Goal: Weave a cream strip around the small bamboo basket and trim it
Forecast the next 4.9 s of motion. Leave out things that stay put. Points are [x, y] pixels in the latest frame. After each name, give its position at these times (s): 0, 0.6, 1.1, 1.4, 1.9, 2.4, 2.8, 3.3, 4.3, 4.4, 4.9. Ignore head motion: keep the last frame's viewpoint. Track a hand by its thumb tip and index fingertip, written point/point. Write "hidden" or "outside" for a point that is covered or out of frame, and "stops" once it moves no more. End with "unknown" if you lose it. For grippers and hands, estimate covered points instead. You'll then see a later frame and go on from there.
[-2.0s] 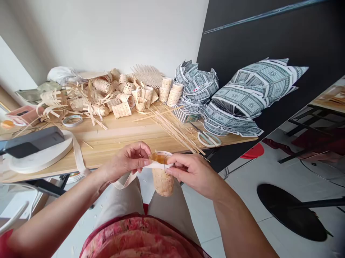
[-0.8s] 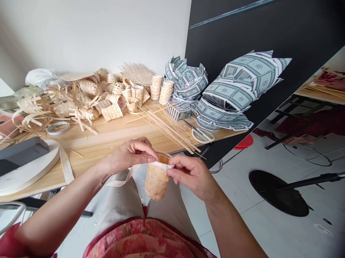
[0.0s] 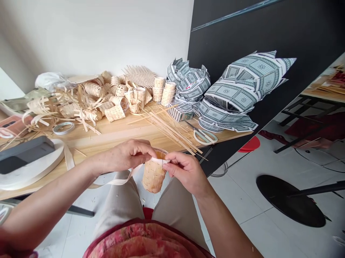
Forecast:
small woven bamboo basket: [154, 173] [144, 168] [131, 144] [128, 144] [126, 150] [129, 152] [135, 156] [136, 171] [136, 163] [136, 163] [133, 151]
long cream strip: [111, 183] [67, 175] [62, 172] [61, 172] [60, 177] [63, 178] [65, 178] [90, 189] [92, 188] [92, 186] [58, 181]
needle with dark thread: [163, 163] [152, 165] [201, 162] [207, 145] [147, 175] [148, 174] [152, 174] [152, 179] [151, 169] [151, 168] [133, 158]
left hand: [152, 158]/[156, 164] [154, 161]/[140, 167] [125, 157]/[134, 159] [122, 161]/[133, 161] [126, 169]/[128, 170] [128, 170]/[132, 169] [133, 171]/[139, 171] [139, 172]/[144, 176] [142, 165]/[145, 168] [142, 166]/[145, 168] [138, 158]/[143, 156]
right hand: [163, 164]/[165, 168] [150, 164]/[154, 167] [218, 156]/[218, 154] [222, 144]/[218, 137] [144, 154]/[148, 167] [140, 160]/[145, 169] [144, 160]/[148, 169] [148, 164]/[147, 171] [145, 159]/[148, 167] [144, 157]/[149, 166] [138, 161]/[138, 165]

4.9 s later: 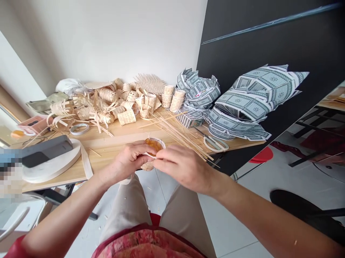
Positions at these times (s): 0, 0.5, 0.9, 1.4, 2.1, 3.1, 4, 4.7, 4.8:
small woven bamboo basket: [153, 152] [155, 148] [148, 144] [130, 141] [141, 147] [146, 148] [147, 147] [151, 151] [151, 151]
long cream strip: [89, 173] [94, 177] [97, 179] [92, 180] [89, 184] [94, 183] [97, 184] stops
needle with dark thread: [153, 158] [147, 167] [160, 155] [192, 165] [186, 166] [153, 163] [160, 171] [165, 176] [166, 171]
left hand: [159, 158]/[161, 157] [158, 158]/[164, 158] [146, 155]/[157, 153] [132, 151]/[138, 145] [135, 147]/[134, 149] [146, 156]/[148, 154] [150, 161]/[157, 160] stops
right hand: [158, 161]/[157, 165] [149, 182]/[147, 193] [169, 161]/[161, 156] [229, 163]/[224, 166] [200, 162]/[194, 158] [163, 158]/[151, 159] [167, 162]/[162, 172] [166, 162]/[162, 168] [172, 157]/[166, 159]

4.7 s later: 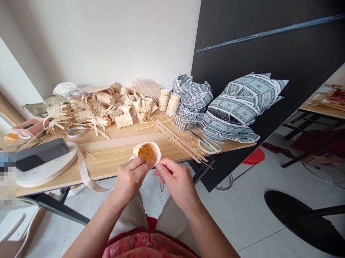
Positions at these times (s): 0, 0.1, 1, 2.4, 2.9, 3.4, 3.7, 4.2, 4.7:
small woven bamboo basket: [147, 153] [147, 153] [158, 167] [158, 174] [165, 180] [168, 184] [165, 185] [163, 185] [162, 182]
long cream strip: [94, 186] [94, 187] [93, 186] [93, 187] [94, 188] [116, 190] [117, 192] [116, 189] [114, 185]
needle with dark thread: [161, 178] [161, 173] [171, 163] [188, 145] hidden hidden hidden hidden hidden
left hand: [146, 164]/[153, 163] [146, 163]/[154, 163] [161, 171]/[161, 173] [164, 172]/[159, 170] [154, 165]/[150, 155] [154, 167]/[149, 164] [157, 165]/[150, 165] [156, 166]/[153, 167] [156, 166]/[158, 166]
right hand: [161, 164]/[157, 170] [167, 159]/[162, 161] [184, 139]/[185, 142] [195, 139]/[196, 141] [170, 169]/[176, 177] [174, 171]/[180, 178] stops

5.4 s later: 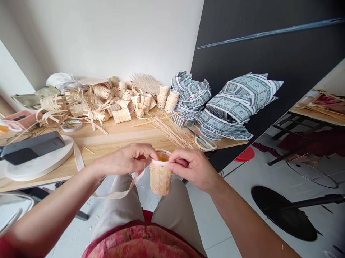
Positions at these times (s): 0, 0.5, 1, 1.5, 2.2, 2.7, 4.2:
small woven bamboo basket: [161, 174] [155, 169] [153, 160] [155, 150] [159, 170] [153, 152] [160, 172]
long cream strip: [108, 196] [84, 173] [84, 172] [87, 172] [89, 174] [88, 175] [90, 172]
needle with dark thread: hidden hidden hidden [180, 164] [170, 172] [170, 160] [171, 183]
left hand: [153, 163]/[158, 167] [160, 152]/[148, 161] [161, 157]/[161, 162] [151, 166]/[157, 169] [157, 158]/[154, 160] [153, 163]/[153, 166] [163, 174]/[166, 179]
right hand: [170, 163]/[175, 170] [165, 159]/[168, 165] [162, 160]/[165, 164] [198, 154]/[184, 165] [167, 155]/[161, 158] [184, 151]/[173, 158] [168, 168]/[168, 176]

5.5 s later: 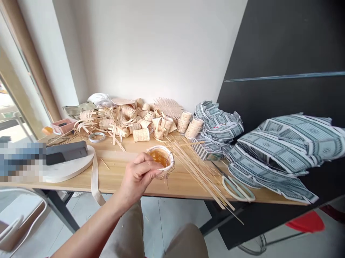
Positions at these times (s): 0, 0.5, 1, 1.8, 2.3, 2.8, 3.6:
small woven bamboo basket: [161, 161] [162, 163] [158, 160] [163, 156] [149, 147] [164, 159] [163, 157]
long cream strip: [98, 195] [107, 190] [109, 184] [115, 181] [113, 182] [114, 182] [118, 179]
needle with dark thread: hidden hidden [168, 173] [170, 166] hidden hidden [168, 168]
left hand: [162, 170]/[166, 170] [162, 168]/[165, 169] [157, 163]/[158, 163] [163, 164]/[168, 163] [151, 157]/[156, 155] [156, 155]/[157, 156] [161, 161]/[163, 160]

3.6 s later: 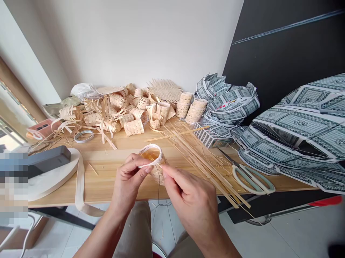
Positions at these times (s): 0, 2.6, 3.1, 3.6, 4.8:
small woven bamboo basket: [153, 161] [161, 173] [168, 183] [165, 200] [158, 188]
long cream strip: [86, 208] [73, 213] [79, 213] [113, 224] [70, 222]
needle with dark thread: [160, 178] [167, 206] [177, 203] [223, 169] [179, 242]
left hand: [151, 167]/[153, 165] [158, 189]/[164, 189] [167, 200]/[171, 203] [164, 188]/[161, 189] [150, 207]/[158, 210]
right hand: [172, 172]/[158, 166] [202, 174]/[197, 175] [196, 173]/[195, 182] [264, 148]/[266, 155] [191, 208]/[184, 220]

